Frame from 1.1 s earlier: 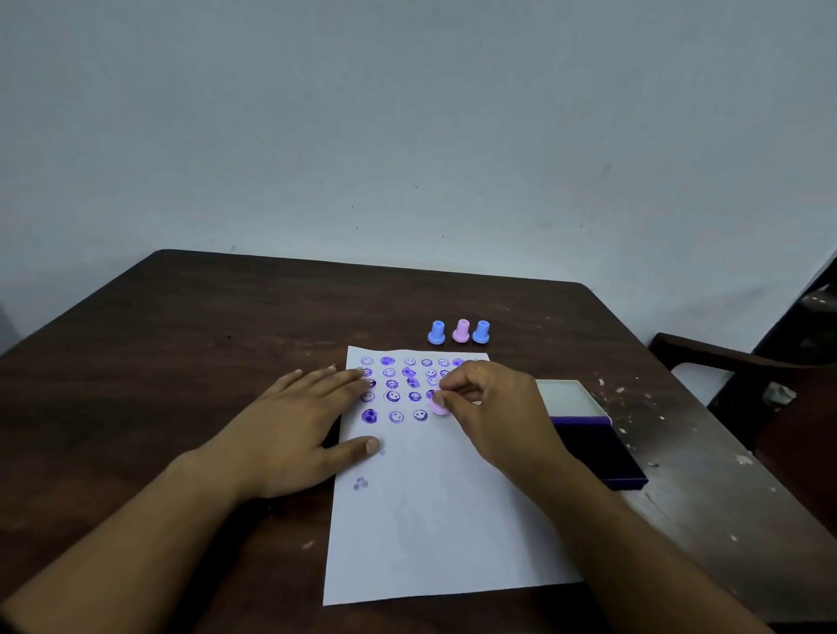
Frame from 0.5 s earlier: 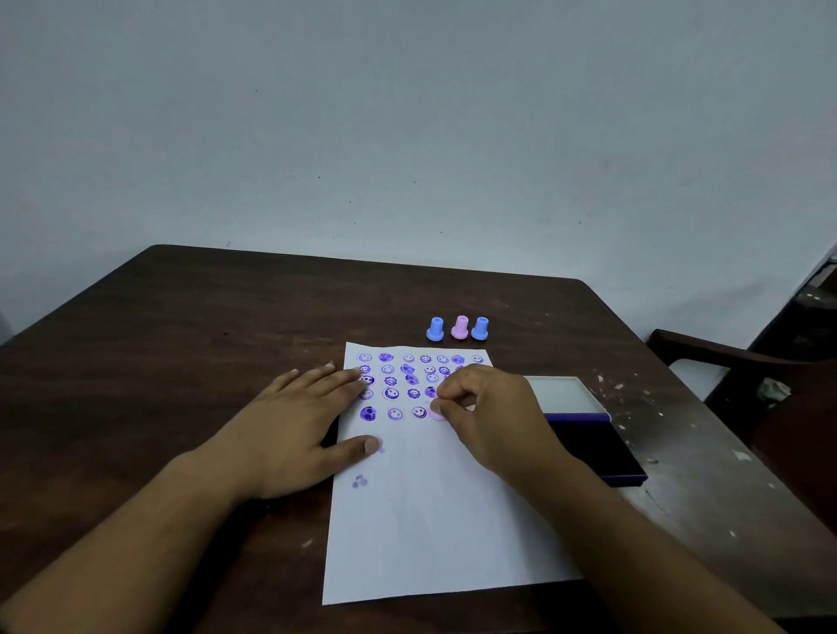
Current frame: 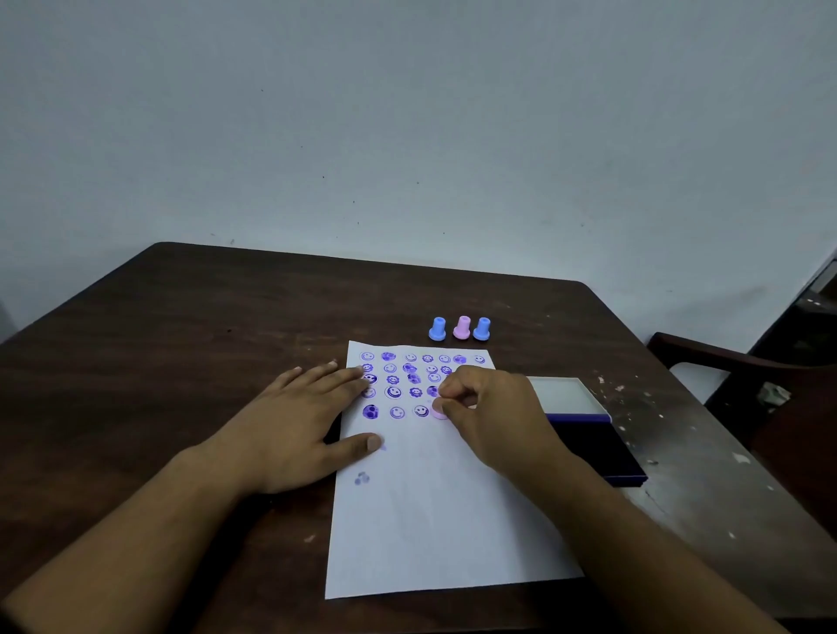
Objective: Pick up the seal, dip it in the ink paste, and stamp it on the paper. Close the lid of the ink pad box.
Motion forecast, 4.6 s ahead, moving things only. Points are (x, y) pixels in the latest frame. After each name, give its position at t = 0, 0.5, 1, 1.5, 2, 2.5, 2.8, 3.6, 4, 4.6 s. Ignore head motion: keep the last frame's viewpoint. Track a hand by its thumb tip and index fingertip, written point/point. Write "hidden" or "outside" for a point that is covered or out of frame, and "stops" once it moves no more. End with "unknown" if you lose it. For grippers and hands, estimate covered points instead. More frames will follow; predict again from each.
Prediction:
small pink stamp: (439, 409) (451, 364) (416, 302) (411, 325) stops
purple ink pad box with white hinged lid: (588, 431) (588, 431) (588, 431) (588, 431) (588, 431) (588, 431) (588, 431) (592, 431) (597, 429) (632, 437)
left hand: (377, 435)/(371, 373) (377, 434)/(370, 373) (376, 432)/(370, 372) (376, 432)/(368, 372) (375, 432)/(369, 371) (376, 426)/(368, 362) (416, 409)/(415, 359) (550, 472)/(536, 440) (557, 479)/(531, 446) (552, 474)/(517, 449)
right hand: (437, 403)/(440, 401) (450, 360)/(450, 349) (419, 301)/(417, 281) (412, 323)/(408, 308) (410, 327)/(408, 316) (438, 301)/(439, 291) (526, 317)/(530, 315) (572, 380)/(570, 385) (580, 365)/(575, 373) (626, 381)/(619, 373)

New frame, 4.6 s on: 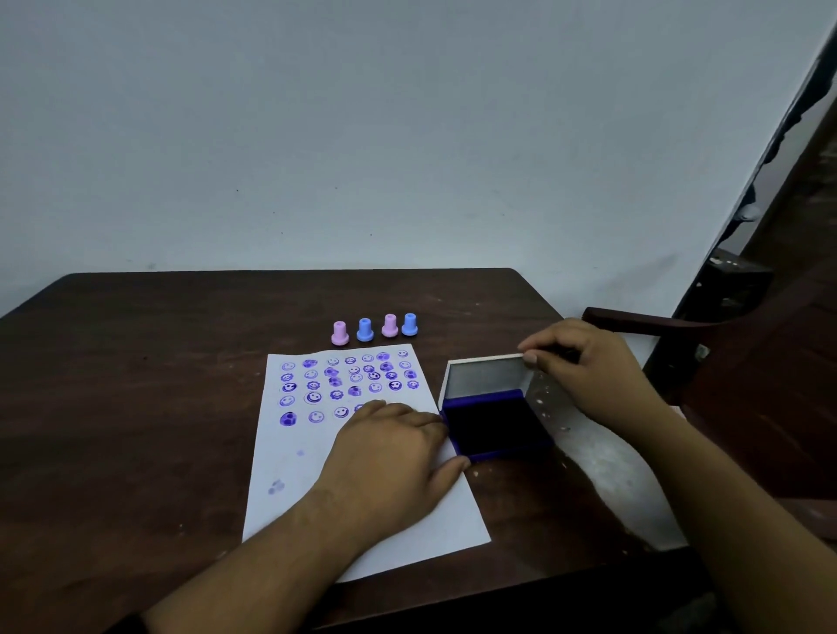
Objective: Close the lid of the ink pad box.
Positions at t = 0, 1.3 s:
right hand: (529, 358)/(522, 351) (540, 448)/(529, 434)

